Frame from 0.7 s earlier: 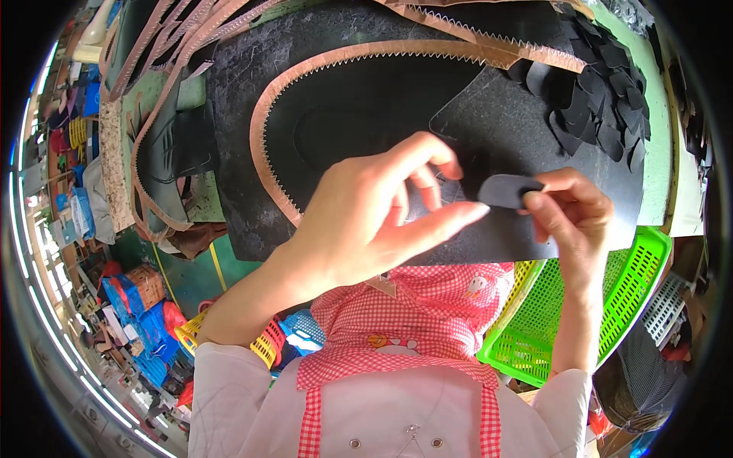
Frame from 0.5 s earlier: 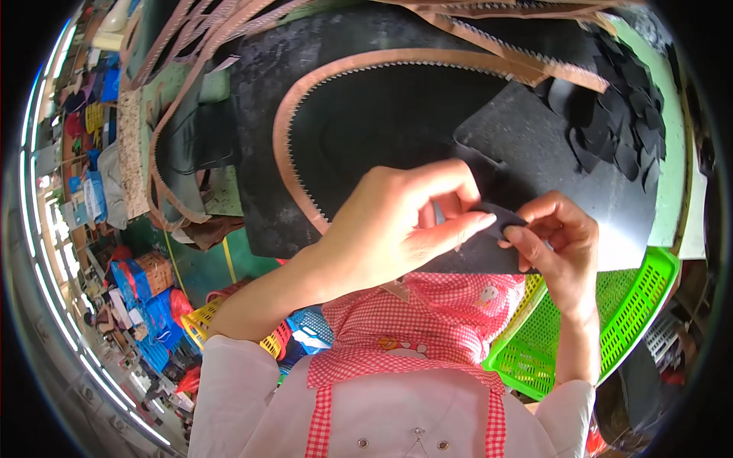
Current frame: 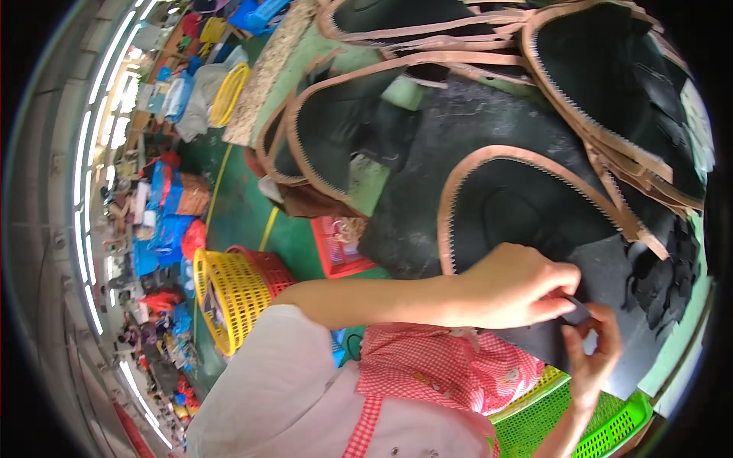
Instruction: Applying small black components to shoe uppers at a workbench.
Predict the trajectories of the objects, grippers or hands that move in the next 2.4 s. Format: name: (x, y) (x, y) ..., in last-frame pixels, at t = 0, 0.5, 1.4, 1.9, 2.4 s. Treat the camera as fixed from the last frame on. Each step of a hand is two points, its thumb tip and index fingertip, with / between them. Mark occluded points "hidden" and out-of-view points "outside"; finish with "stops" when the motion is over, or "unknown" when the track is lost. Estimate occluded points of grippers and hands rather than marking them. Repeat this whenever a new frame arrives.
small black oval patch: (575, 310) (548, 275) (541, 296) (542, 292) (534, 284)
small black oval patch: hidden (583, 328) (615, 297) stops
left hand: (558, 308)/(549, 294) (538, 270)/(528, 268) (540, 294)/(525, 289) (541, 293)/(530, 279) (460, 192)/(460, 154)
right hand: (560, 328)/(578, 313) (576, 319)/(584, 306) (570, 313)/(576, 304) (559, 312)/(566, 306) (553, 324)/(553, 296)

